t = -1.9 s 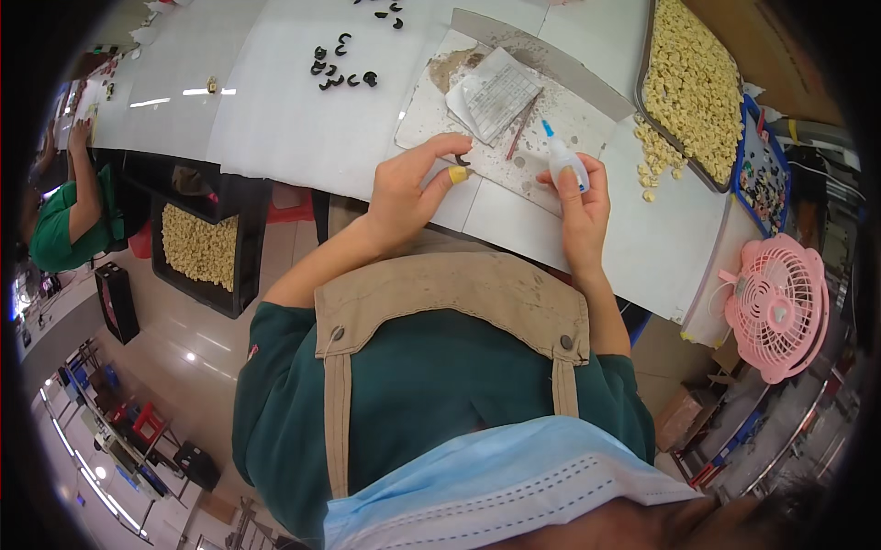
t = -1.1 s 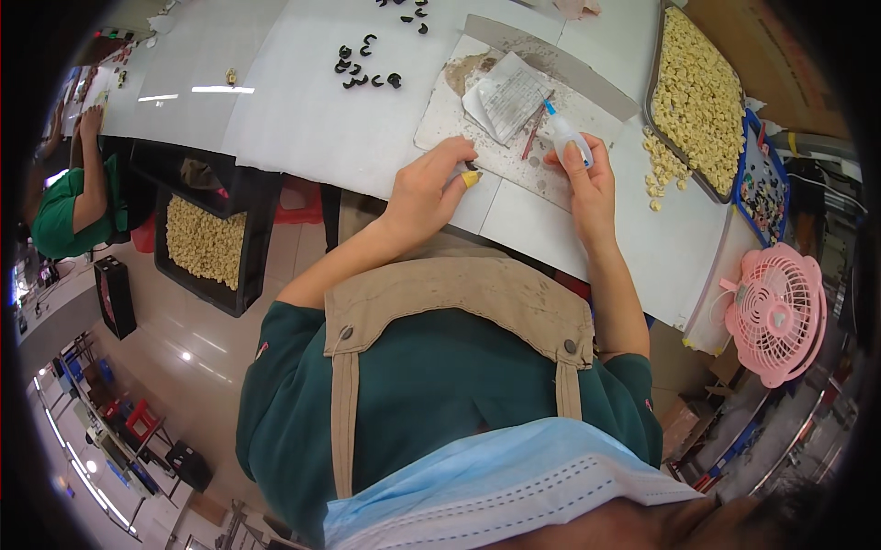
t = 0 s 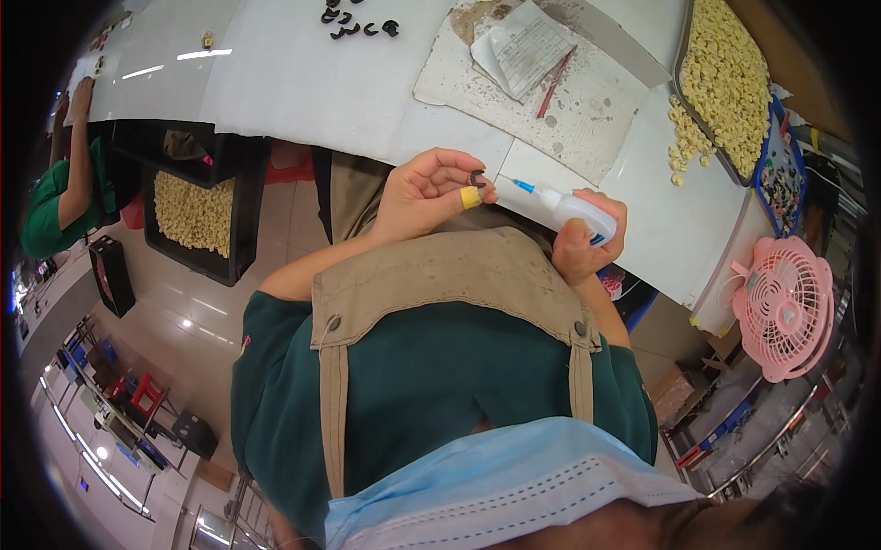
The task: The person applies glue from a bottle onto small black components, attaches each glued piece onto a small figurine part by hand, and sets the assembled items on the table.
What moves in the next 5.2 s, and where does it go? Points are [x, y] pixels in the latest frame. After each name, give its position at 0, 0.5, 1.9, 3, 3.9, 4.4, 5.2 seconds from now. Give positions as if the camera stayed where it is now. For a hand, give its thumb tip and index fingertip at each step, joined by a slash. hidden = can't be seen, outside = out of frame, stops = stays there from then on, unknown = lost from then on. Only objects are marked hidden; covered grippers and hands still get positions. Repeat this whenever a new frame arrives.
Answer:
white glue bottle with blue nozzle: [577, 213] [561, 229] hidden [553, 226] [575, 99] stops
small cream figurine part: hidden hidden hidden hidden hidden [594, 163] [497, 183]
right hand: [564, 214]/[583, 193] [543, 226]/[568, 206] unknown

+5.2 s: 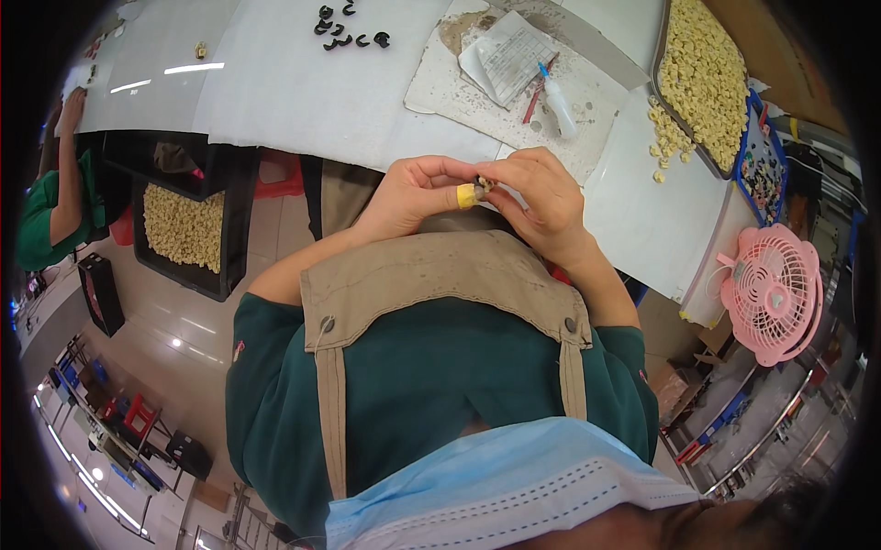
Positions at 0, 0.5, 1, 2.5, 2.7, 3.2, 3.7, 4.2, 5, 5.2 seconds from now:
white glue bottle with blue nozzle: [559, 104] [559, 104] [559, 104] [559, 104] [559, 104] [559, 104] [559, 104] [581, 127] [550, 220] [546, 227]
small black curved piece: [479, 183] [477, 215] [480, 206] hidden hidden [201, 29] stops
small cream figurine part: [489, 186] [484, 216] [485, 208] hidden hidden [198, 30] stops
small black curved piece: outside outside outside outside outside outside hidden hidden [461, 180] [462, 184]
left hand: [468, 191]/[480, 172] [477, 219]/[491, 202] [480, 206]/[490, 198] [292, 65]/[288, 55] [222, 53]/[214, 49] outside outside outside [458, 197]/[463, 171] [460, 200]/[465, 174]
right hand: [490, 191]/[486, 169] [485, 223]/[491, 202] [484, 216]/[493, 194] [496, 179]/[514, 146] [508, 172]/[528, 140] [514, 171]/[518, 161] [565, 125]/[590, 107] [573, 134]/[577, 116] [534, 219]/[555, 203] [525, 229]/[550, 209]

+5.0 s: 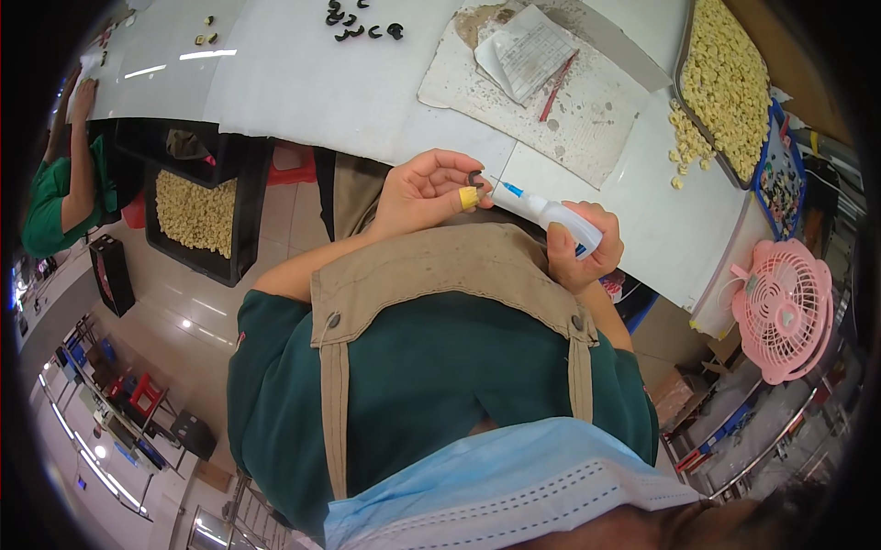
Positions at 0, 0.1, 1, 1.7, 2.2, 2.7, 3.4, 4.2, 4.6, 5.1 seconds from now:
white glue bottle with blue nozzle: [563, 223] [558, 230] [547, 230] [549, 237] [547, 237] [595, 162] [585, 108] stops
small black curved piece: [474, 177] [475, 181] [476, 185] [473, 184] [473, 185] [473, 180] [480, 176] [488, 183] [490, 215] [496, 224]
small cream figurine part: hidden hidden hidden hidden hidden hidden hidden [499, 193] [493, 209] [499, 227]
left hand: [470, 195]/[477, 168] [471, 198]/[478, 171] [471, 200]/[480, 176] [468, 200]/[476, 172] [467, 199]/[475, 173] [466, 197]/[474, 170] [470, 189]/[477, 162] [477, 189]/[491, 169] [483, 209]/[498, 193] [485, 229]/[497, 212]
right hand: [547, 222]/[569, 206] [537, 231]/[564, 212] [523, 230]/[553, 213] [526, 235]/[555, 219] [526, 234]/[552, 221] [602, 162]/[613, 157] [679, 186]/[680, 187] [498, 188]/[499, 167] [488, 214]/[492, 185] [485, 241]/[500, 210]

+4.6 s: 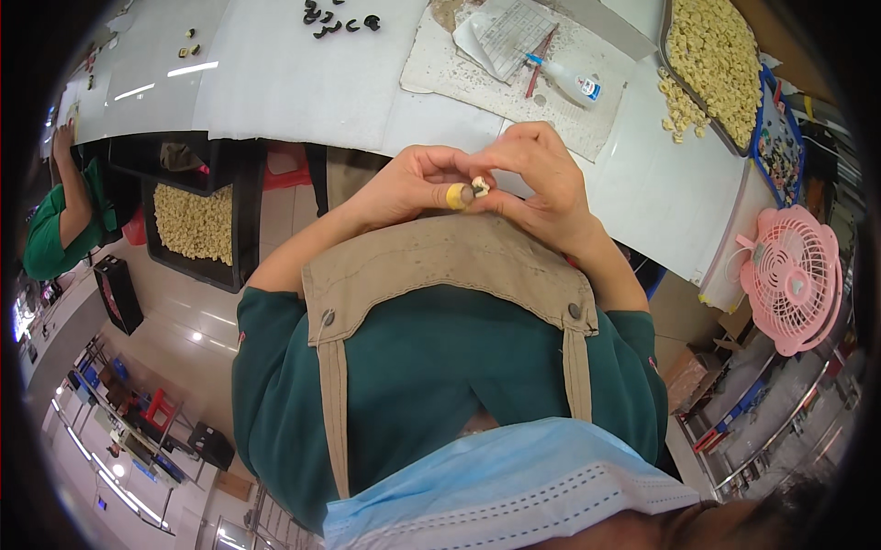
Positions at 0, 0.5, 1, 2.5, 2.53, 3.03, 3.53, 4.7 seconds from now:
white glue bottle with blue nozzle: [570, 81] [570, 81] [570, 81] [570, 81] [570, 81] [570, 81] [565, 93] [537, 208]
small black curved piece: [479, 191] [482, 200] [481, 180] hidden hidden [200, 40] stops
small cream figurine part: [480, 184] [485, 203] [483, 188] hidden hidden [197, 43] stops
small black curved piece: outside outside outside outside outside [393, 62] [459, 151] hidden
left hand: [473, 188]/[488, 172] [477, 208]/[488, 190] [468, 181]/[493, 185] [217, 20]/[211, 8] [233, 15]/[229, 5] outside [451, 161]/[456, 136] unknown
right hand: [480, 194]/[480, 162] [479, 221]/[490, 187] [474, 203]/[498, 156] [522, 149]/[546, 112] [522, 148]/[544, 112] [550, 136]/[555, 120] [560, 108]/[576, 90] [516, 212]/[543, 193]

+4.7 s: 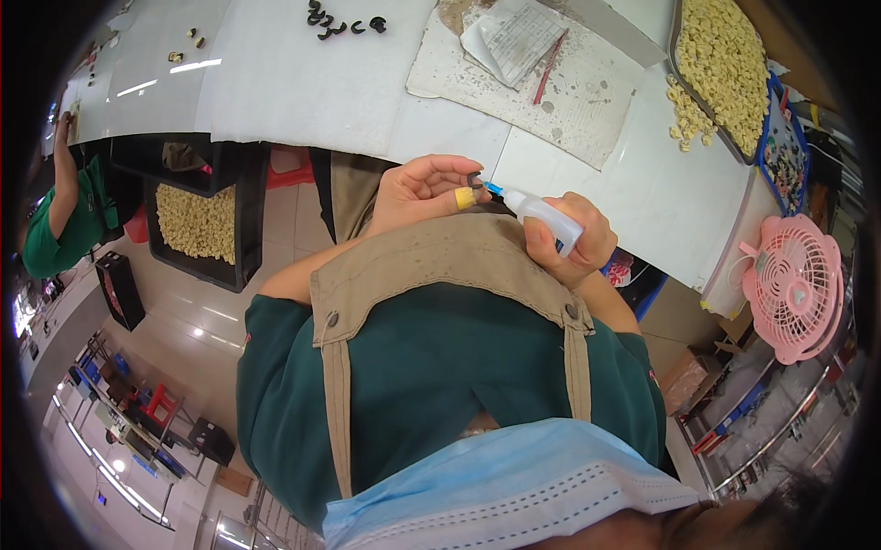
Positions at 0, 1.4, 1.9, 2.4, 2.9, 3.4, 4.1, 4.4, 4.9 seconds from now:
white glue bottle with blue nozzle: [544, 219] [550, 221] [594, 104] [573, 97] stops
small black curved piece: hidden [470, 175] [464, 167] [467, 168] [486, 170] [489, 174] [498, 223] [501, 204] [494, 186]
small cream figurine part: hidden hidden hidden hidden [556, 166] [493, 181] [498, 227] [501, 206] [493, 192]
right hand: [522, 220]/[550, 203] [529, 218]/[554, 206] [596, 104]/[611, 102] [680, 131]/[687, 131] [558, 178]/[560, 148] [502, 185]/[491, 156] [501, 223]/[501, 206] [501, 211]/[507, 182] [506, 198]/[514, 165]

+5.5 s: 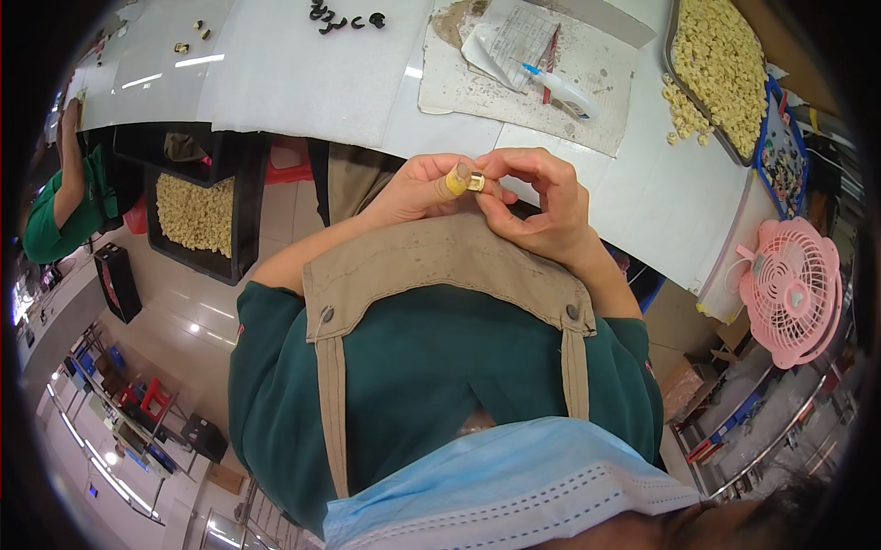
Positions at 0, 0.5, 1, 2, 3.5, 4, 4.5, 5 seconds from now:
white glue bottle with blue nozzle: [567, 92] [567, 92] [567, 92] [567, 92] [547, 213] [540, 212] [546, 214] [538, 218]
small black curved piece: [476, 176] [464, 170] [350, 95] [207, 32] stops
small cream figurine part: [476, 183] [463, 175] [348, 99] [204, 35] stops
small black curved piece: hidden outside outside outside [469, 172] stops
left hand: [463, 161]/[493, 180] [455, 159]/[482, 171] [202, 41]/[195, 36] outside [463, 185]/[471, 158] unknown
right hand: [484, 190]/[508, 154] [469, 179]/[495, 141] [546, 151]/[574, 122] [605, 110]/[617, 98] [522, 211]/[548, 195] [514, 213]/[542, 198] [519, 211]/[546, 199] [515, 217]/[539, 206]

